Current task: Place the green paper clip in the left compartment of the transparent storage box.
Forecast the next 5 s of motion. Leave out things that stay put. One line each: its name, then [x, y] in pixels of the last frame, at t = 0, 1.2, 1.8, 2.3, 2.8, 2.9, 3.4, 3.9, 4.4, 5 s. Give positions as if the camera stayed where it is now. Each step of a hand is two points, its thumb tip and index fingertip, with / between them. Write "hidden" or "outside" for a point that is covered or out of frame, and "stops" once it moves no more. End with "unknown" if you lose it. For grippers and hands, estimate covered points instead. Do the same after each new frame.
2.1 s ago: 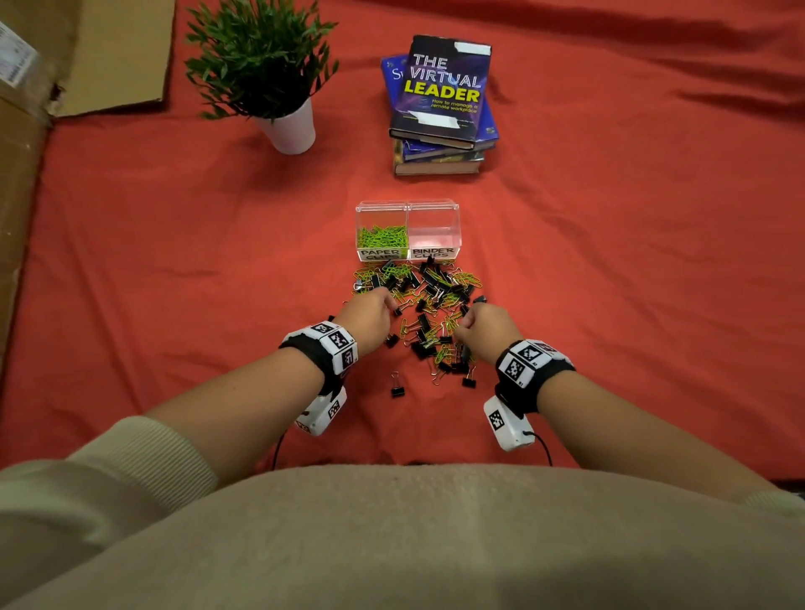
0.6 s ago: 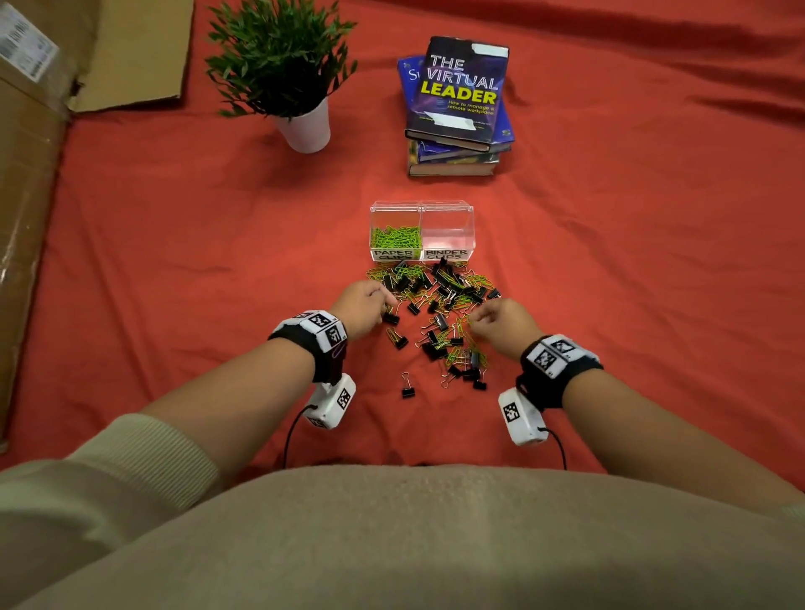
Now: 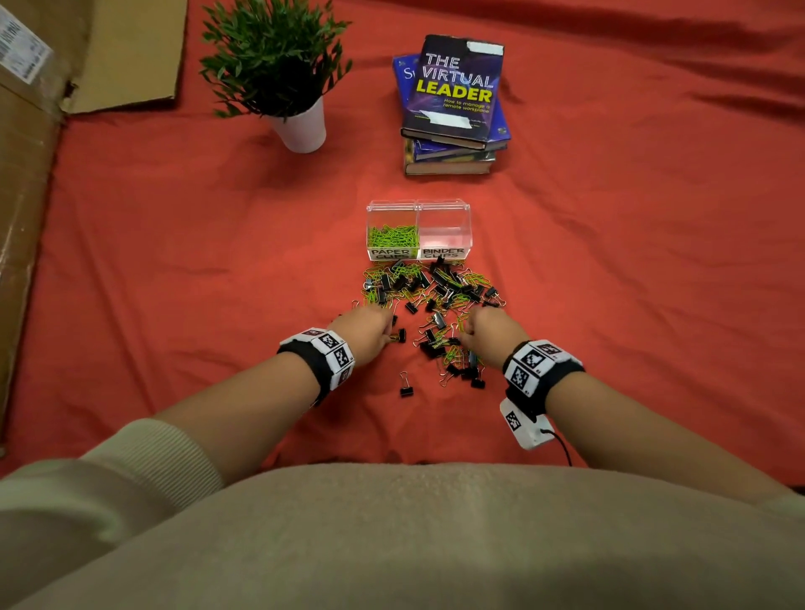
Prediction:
left hand: [387, 335]/[385, 335] [405, 319]/[422, 320] [407, 306]/[412, 308] [419, 304]/[424, 303] [398, 304]/[409, 313] [395, 304]/[408, 320] [431, 309]/[412, 311] [419, 322]/[411, 319] [413, 311]/[409, 318] [444, 297]/[438, 305]
right hand: [464, 333]/[473, 336] [425, 307]/[438, 326] [437, 313]/[445, 320] [435, 293]/[453, 307] [461, 287]/[472, 302] [474, 293]/[482, 312] [463, 324]/[471, 328] [469, 320]/[477, 324] [477, 308]/[479, 323] [484, 311]/[489, 317]

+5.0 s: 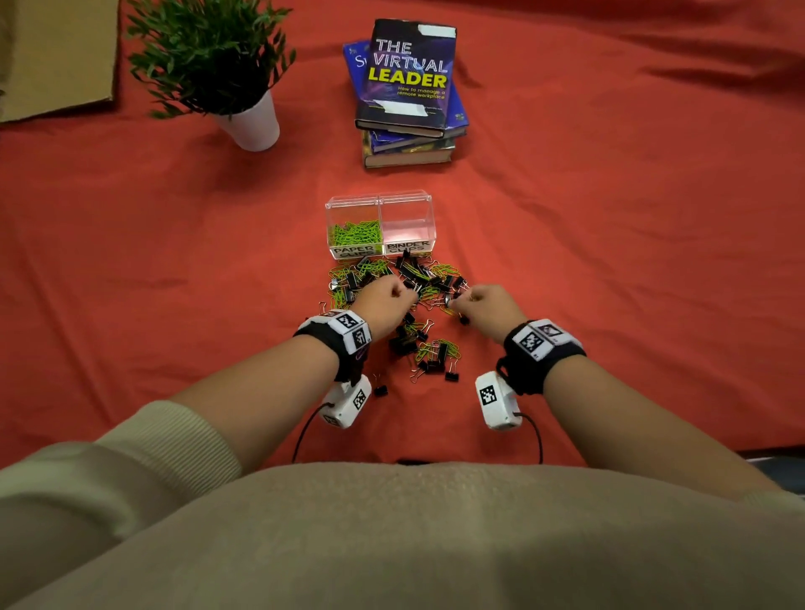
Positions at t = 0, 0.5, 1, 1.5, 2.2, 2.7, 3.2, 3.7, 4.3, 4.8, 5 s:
bunch of green paper clips: hidden hidden hidden hidden hidden hidden [448, 323] [465, 326] [486, 330] [453, 348] [449, 348]
left hand: [410, 292]/[405, 300] [393, 319]/[388, 307] [395, 316]/[395, 308] [394, 317]/[388, 317] [400, 342]/[392, 325] [411, 334]/[400, 319] [400, 329]/[393, 321] [378, 303]/[396, 306] [404, 314]/[412, 332] [425, 342]/[424, 330] [415, 323]/[408, 323]
right hand: [452, 303]/[458, 309] [450, 314]/[454, 319] [424, 317]/[421, 318] [428, 331]/[430, 319] [439, 299]/[440, 304] [438, 308]/[433, 310] [449, 308]/[431, 311] [419, 331]/[417, 326] [473, 317]/[460, 317] [449, 352]/[457, 341] [446, 352]/[455, 342]

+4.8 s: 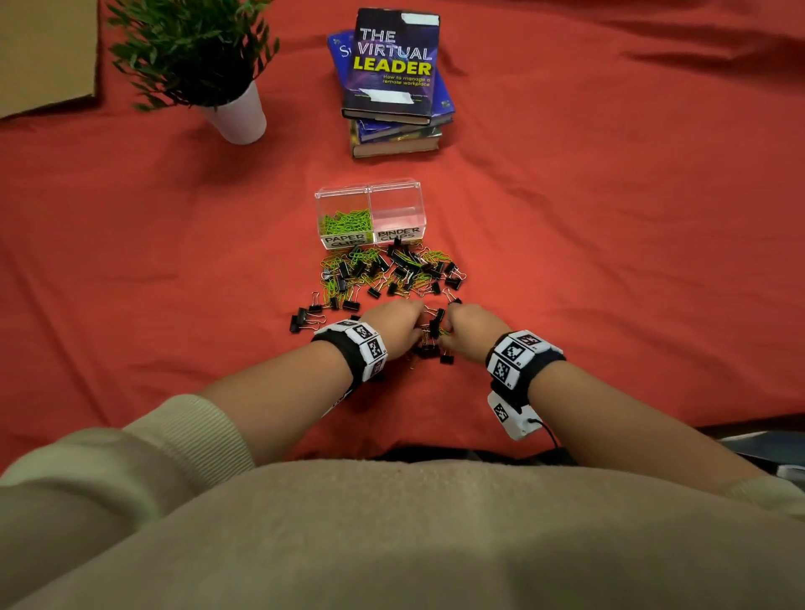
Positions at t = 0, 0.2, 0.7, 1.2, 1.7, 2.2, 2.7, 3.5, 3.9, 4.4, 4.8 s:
bunch of green paper clips: [447, 333] [443, 333] [455, 319] [453, 323] [451, 327] [449, 323] [448, 319] hidden hidden hidden hidden
bunch of green paper clips: hidden hidden hidden hidden [366, 291] [374, 300] hidden hidden hidden [360, 220] hidden
left hand: [419, 328]/[418, 316] [408, 309]/[401, 309] [406, 308]/[389, 305] [397, 319]/[390, 314] [380, 292]/[377, 299] [370, 295]/[391, 299] [405, 319]/[387, 322] [391, 310]/[385, 315] [371, 240]/[367, 245] [346, 222]/[356, 215] [330, 269]/[333, 266]
right hand: [443, 337]/[450, 326] [440, 337]/[448, 327] [451, 318]/[449, 326] [436, 338]/[458, 339] [450, 315]/[442, 330] [440, 347]/[448, 350] [453, 320]/[442, 315] [437, 319]/[446, 325] [424, 317]/[431, 313] [431, 321]/[428, 315] [421, 317]/[417, 304]

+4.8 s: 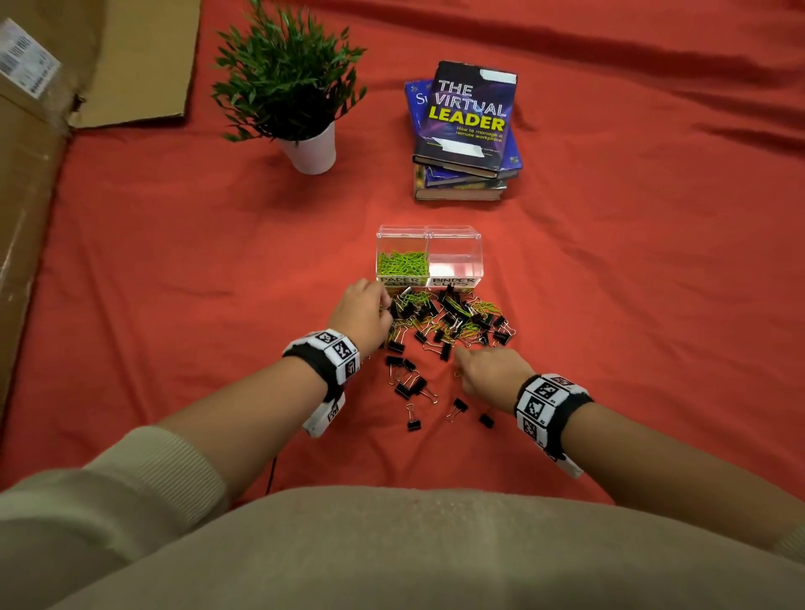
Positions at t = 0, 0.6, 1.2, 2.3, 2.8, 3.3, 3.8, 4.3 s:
bunch of green paper clips: hidden [428, 264] [397, 262] hidden hidden hidden hidden hidden
left hand: [382, 310]/[385, 307] [375, 328]/[372, 336] [372, 317]/[380, 307] [403, 327]/[394, 313] [385, 337]/[391, 328] [380, 372]/[395, 359] [396, 356]/[396, 337] [383, 336]/[371, 335]
right hand: [466, 370]/[463, 355] [421, 271]/[424, 277] [404, 260]/[392, 257] [434, 329]/[453, 329] [447, 334]/[463, 328] [425, 345]/[427, 334] [415, 357]/[421, 349] [428, 361]/[433, 361]

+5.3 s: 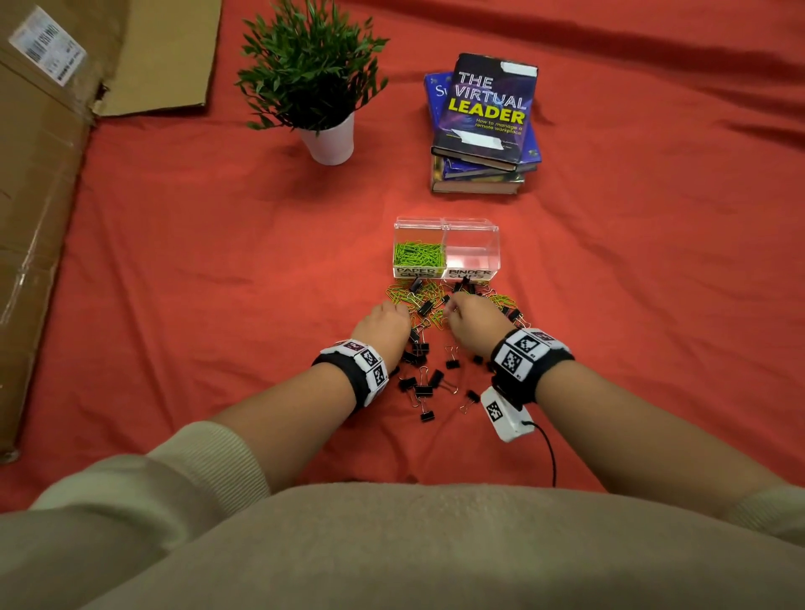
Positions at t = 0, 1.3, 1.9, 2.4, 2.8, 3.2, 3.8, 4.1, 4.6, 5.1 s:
left hand: [387, 331]/[396, 314] [396, 289]/[401, 311] [410, 315]/[400, 308] [411, 318]/[402, 315] [410, 321]/[404, 323] [379, 299]/[386, 302] [392, 289]/[394, 290] [409, 319]/[402, 279] [403, 318]/[404, 289] [399, 314]/[390, 307]
right hand: [454, 310]/[449, 314] [416, 322]/[416, 322] [465, 318]/[445, 324] [426, 323]/[436, 325] [440, 315]/[444, 314] [426, 297]/[425, 304] [438, 289]/[422, 285] [447, 309]/[438, 292] [418, 314]/[421, 289] [430, 311]/[437, 316]

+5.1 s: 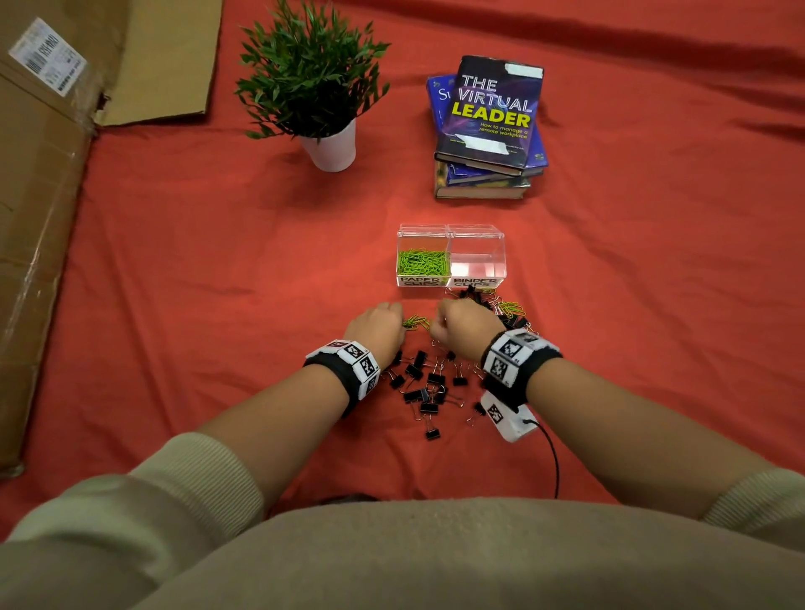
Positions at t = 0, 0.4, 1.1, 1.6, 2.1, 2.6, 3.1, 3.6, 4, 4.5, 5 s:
bunch of green paper clips: [418, 323] [423, 260] hidden hidden hidden hidden hidden hidden hidden hidden hidden
left hand: [403, 324]/[394, 317] [408, 316]/[400, 310] [424, 250]/[420, 238] [409, 307]/[403, 304] [403, 340]/[389, 320] [406, 342]/[393, 320] [399, 324]/[396, 321] [419, 304]/[411, 318] [426, 322]/[407, 309] [411, 323]/[401, 310] [413, 329]/[398, 309]
right hand: [435, 321]/[442, 326] [427, 254]/[431, 259] [449, 325]/[449, 310] [434, 322]/[439, 307] [471, 315]/[473, 312] [448, 328]/[438, 319] [444, 321]/[433, 306] [443, 330]/[449, 316] [446, 331]/[450, 310] [445, 315]/[453, 323] [436, 258]/[426, 249]

